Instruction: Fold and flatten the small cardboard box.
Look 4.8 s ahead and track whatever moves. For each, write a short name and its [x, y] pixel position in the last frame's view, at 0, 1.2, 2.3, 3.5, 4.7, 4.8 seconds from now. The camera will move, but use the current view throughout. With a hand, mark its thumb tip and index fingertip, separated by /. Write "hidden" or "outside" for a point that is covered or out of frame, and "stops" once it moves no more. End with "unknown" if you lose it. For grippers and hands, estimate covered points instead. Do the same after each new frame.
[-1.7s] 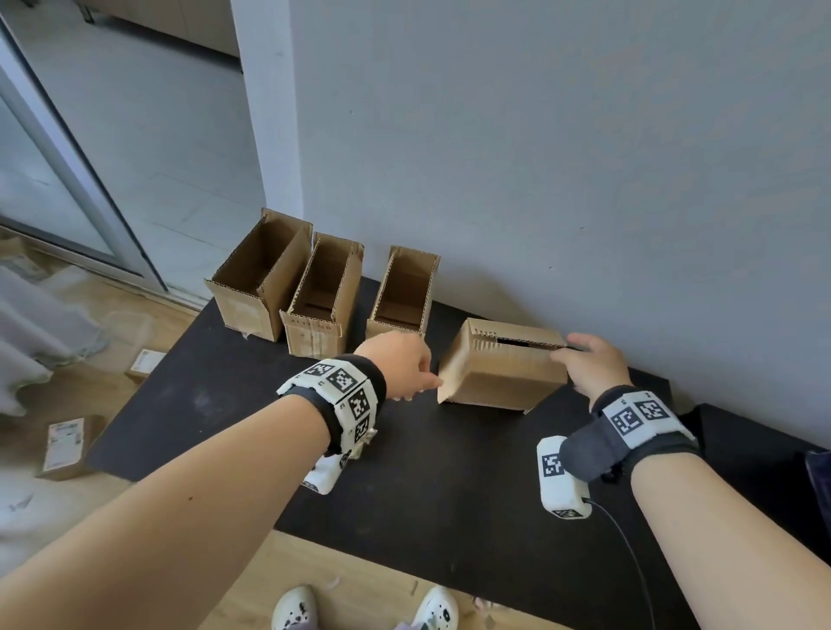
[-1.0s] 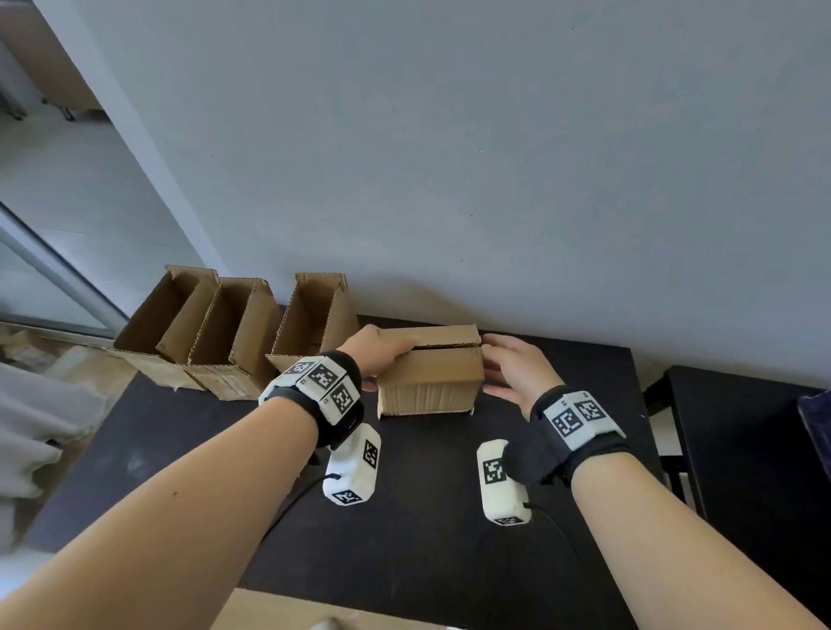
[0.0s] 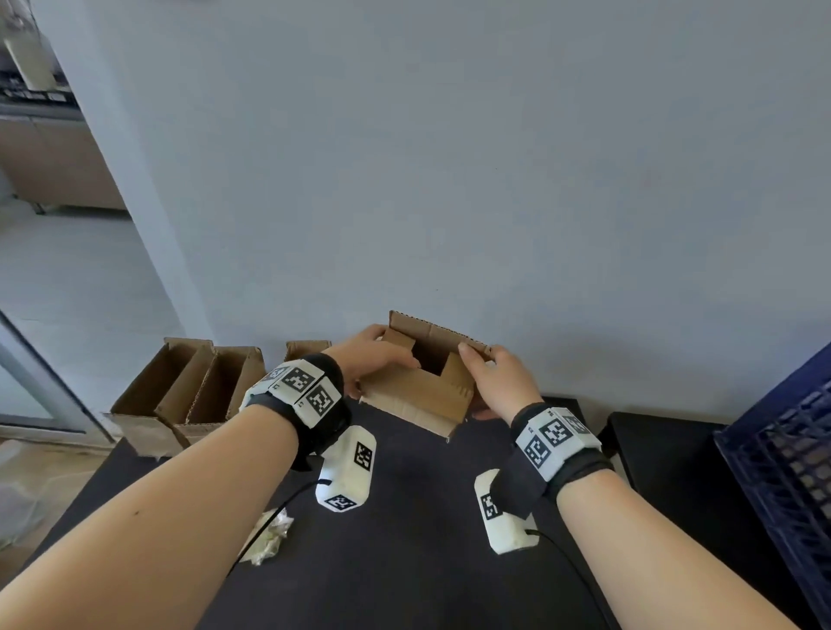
small brown cardboard box: [423, 374] [464, 423] [442, 439] [488, 437] [504, 455] [507, 456]
left hand: [418, 362]/[399, 336] [415, 426]/[433, 385] [401, 460]/[426, 431] [457, 417]/[465, 397] [471, 429]/[449, 422] [475, 430]/[450, 426]
right hand: [460, 343]/[469, 356] [525, 433]/[502, 395] [475, 470]/[448, 442] [506, 433]/[504, 405] [553, 454]/[560, 450] [545, 459]/[549, 457]

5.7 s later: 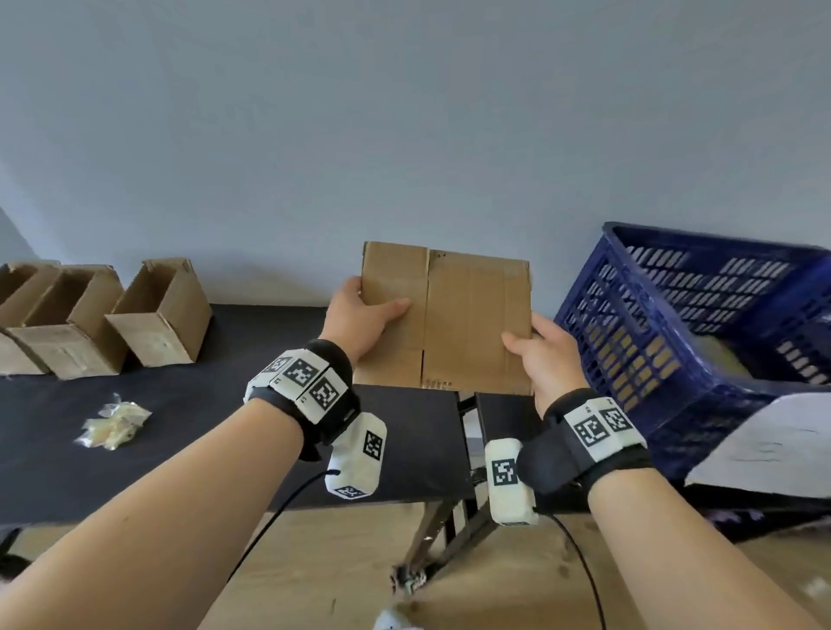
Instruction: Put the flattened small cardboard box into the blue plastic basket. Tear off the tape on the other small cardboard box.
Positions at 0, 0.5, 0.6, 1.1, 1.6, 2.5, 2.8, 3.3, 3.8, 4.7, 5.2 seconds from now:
small brown cardboard box: [444, 318] [771, 275] outside [817, 285] [712, 360] [688, 375] [689, 375] [691, 371] [691, 371] hidden hidden
left hand: [408, 294]/[381, 280] [740, 239]/[697, 227] [822, 233]/[773, 221] [784, 256]/[737, 261] [678, 341]/[646, 345] [673, 379]/[652, 335] [674, 380]/[649, 336] [681, 338]/[659, 310] [746, 227]/[728, 208] [460, 334]/[442, 314] [158, 382]/[155, 362]
right hand: [504, 337]/[501, 313] [824, 308]/[829, 281] outside outside [726, 354]/[739, 352] [706, 385]/[669, 347] [706, 384]/[669, 345] [699, 342]/[680, 322] [777, 231]/[749, 218] [494, 313]/[458, 319] [242, 366]/[209, 378]

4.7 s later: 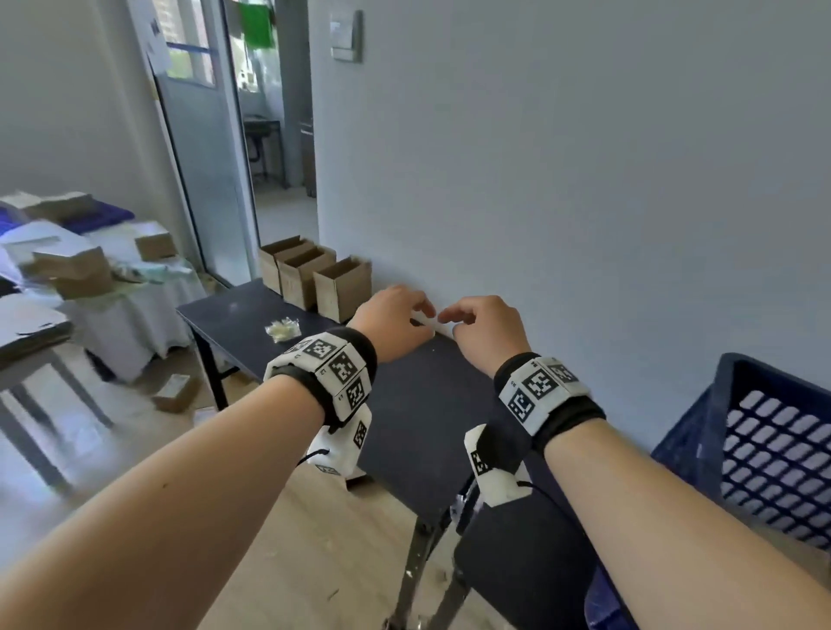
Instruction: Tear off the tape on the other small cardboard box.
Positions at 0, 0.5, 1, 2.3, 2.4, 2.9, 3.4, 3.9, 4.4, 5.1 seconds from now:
small brown cardboard box: [343, 288] [343, 288] [343, 288] [371, 301] [370, 305] stops
left hand: [428, 328]/[431, 315] [291, 294]/[298, 286] [309, 269]/[317, 261] [368, 267]/[368, 272] [366, 274]/[368, 277] [365, 284]/[382, 265] [364, 300]/[384, 287] stops
right hand: [459, 326]/[432, 317] [330, 307]/[313, 307] [343, 280]/[332, 282] [397, 283]/[393, 279] [391, 285]/[391, 282] [376, 294]/[379, 287] stops

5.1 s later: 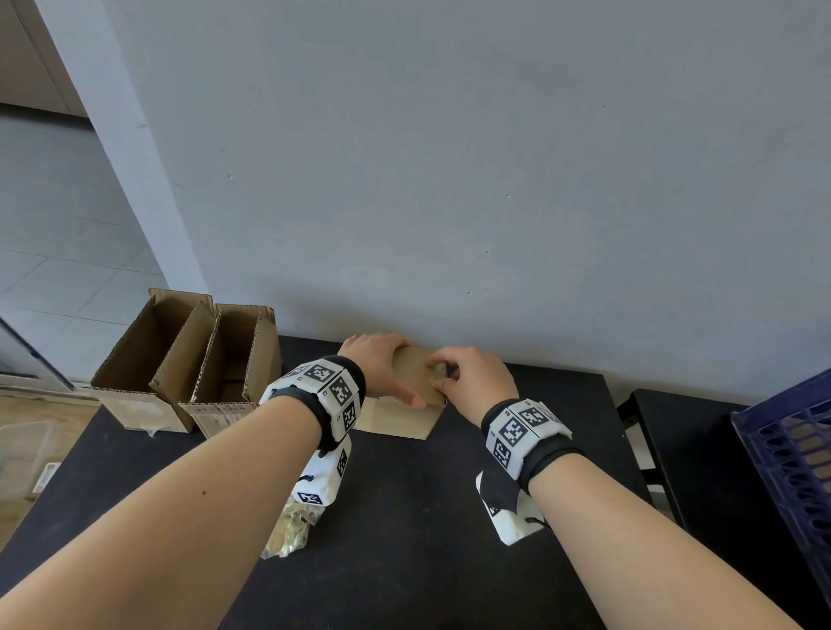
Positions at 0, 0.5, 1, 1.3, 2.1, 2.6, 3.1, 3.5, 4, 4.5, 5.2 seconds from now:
small brown cardboard box: [403, 394] [403, 394] [403, 393] [403, 393] [405, 393] [404, 395] [404, 395] [405, 395] [408, 391] [430, 399] [403, 394]
strip of clear tape: hidden hidden hidden hidden hidden hidden hidden hidden [455, 360] [439, 338] [423, 349]
left hand: [424, 402]/[409, 348] [424, 402]/[409, 347] [426, 402]/[410, 348] [425, 400]/[412, 347] [425, 400]/[414, 348] [423, 403]/[412, 350] [423, 405]/[410, 351] [423, 403]/[411, 350] [442, 389]/[430, 333] [453, 382]/[450, 321] [403, 381]/[397, 346]
right hand: [433, 379]/[423, 364] [436, 378]/[427, 351] [434, 375]/[432, 357] [444, 357]/[427, 363] [451, 366]/[455, 368] [446, 367]/[439, 368] [463, 361]/[454, 369] [433, 353]/[454, 369] [458, 352]/[461, 360] [446, 331]/[448, 339] [477, 346]/[482, 352]

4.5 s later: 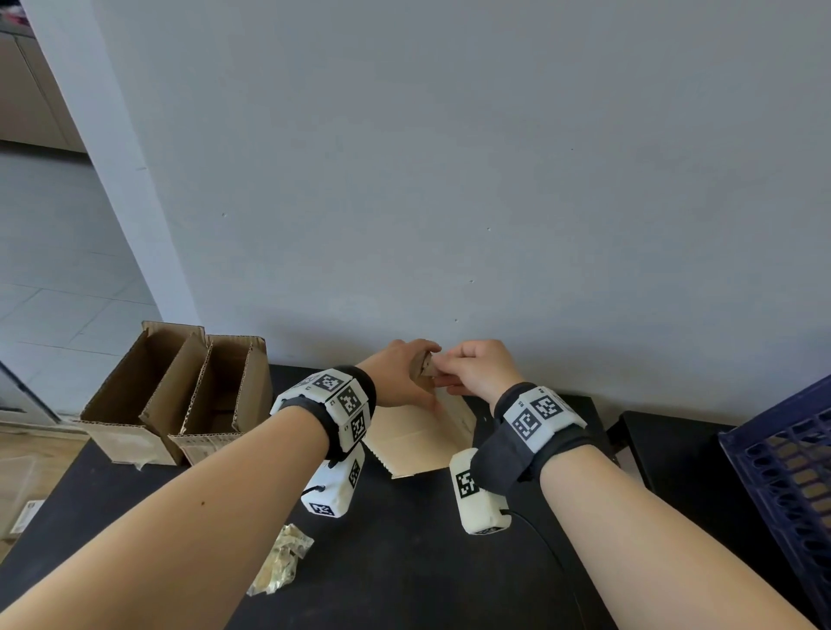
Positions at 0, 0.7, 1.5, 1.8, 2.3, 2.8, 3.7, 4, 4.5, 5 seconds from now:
small brown cardboard box: [418, 426] [391, 422] [389, 431] [389, 431] [396, 430] [398, 427] [402, 435] [401, 435] [419, 436] [452, 414]
strip of clear tape: [426, 365] [411, 376] [394, 399] [389, 405] [416, 404] [452, 401] [417, 401] [427, 402] [465, 408] [498, 386]
left hand: [440, 408]/[437, 347] [391, 408]/[386, 374] [385, 431]/[377, 380] [385, 428]/[375, 381] [390, 434]/[379, 383] [389, 432]/[375, 380] [410, 439]/[420, 380] [410, 441]/[420, 384] [430, 447]/[444, 391] [455, 427]/[474, 363]
right hand: [432, 358]/[434, 366] [464, 372]/[468, 378] [408, 390]/[394, 393] [390, 394]/[396, 405] [412, 400]/[412, 398] [473, 394]/[470, 386] [420, 401]/[422, 409] [432, 404]/[429, 409] [474, 408]/[466, 403] [513, 391]/[510, 386]

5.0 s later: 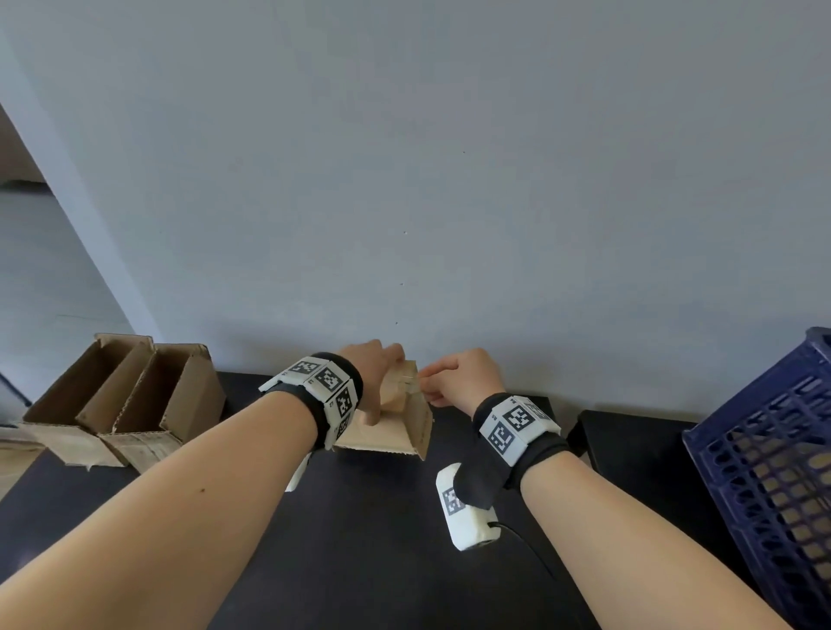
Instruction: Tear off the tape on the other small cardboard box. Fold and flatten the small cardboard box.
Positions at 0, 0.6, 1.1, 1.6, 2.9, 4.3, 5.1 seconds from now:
small brown cardboard box: [387, 414] [377, 407] [393, 416] [404, 402] [404, 402] [399, 421] [407, 414]
strip of clear tape: [414, 383] [488, 383] [449, 384] [252, 454] [187, 531] hidden hidden
left hand: [369, 423]/[399, 362] [357, 419]/[382, 359] [391, 405]/[386, 366] [224, 423]/[228, 422] [184, 512]/[179, 515] [377, 389]/[367, 381] [383, 363]/[364, 384]
right hand: [425, 386]/[417, 381] [511, 384]/[499, 377] [455, 382]/[448, 357] [271, 422]/[255, 424] [210, 455]/[206, 460] [431, 397]/[436, 377] [424, 370]/[442, 354]

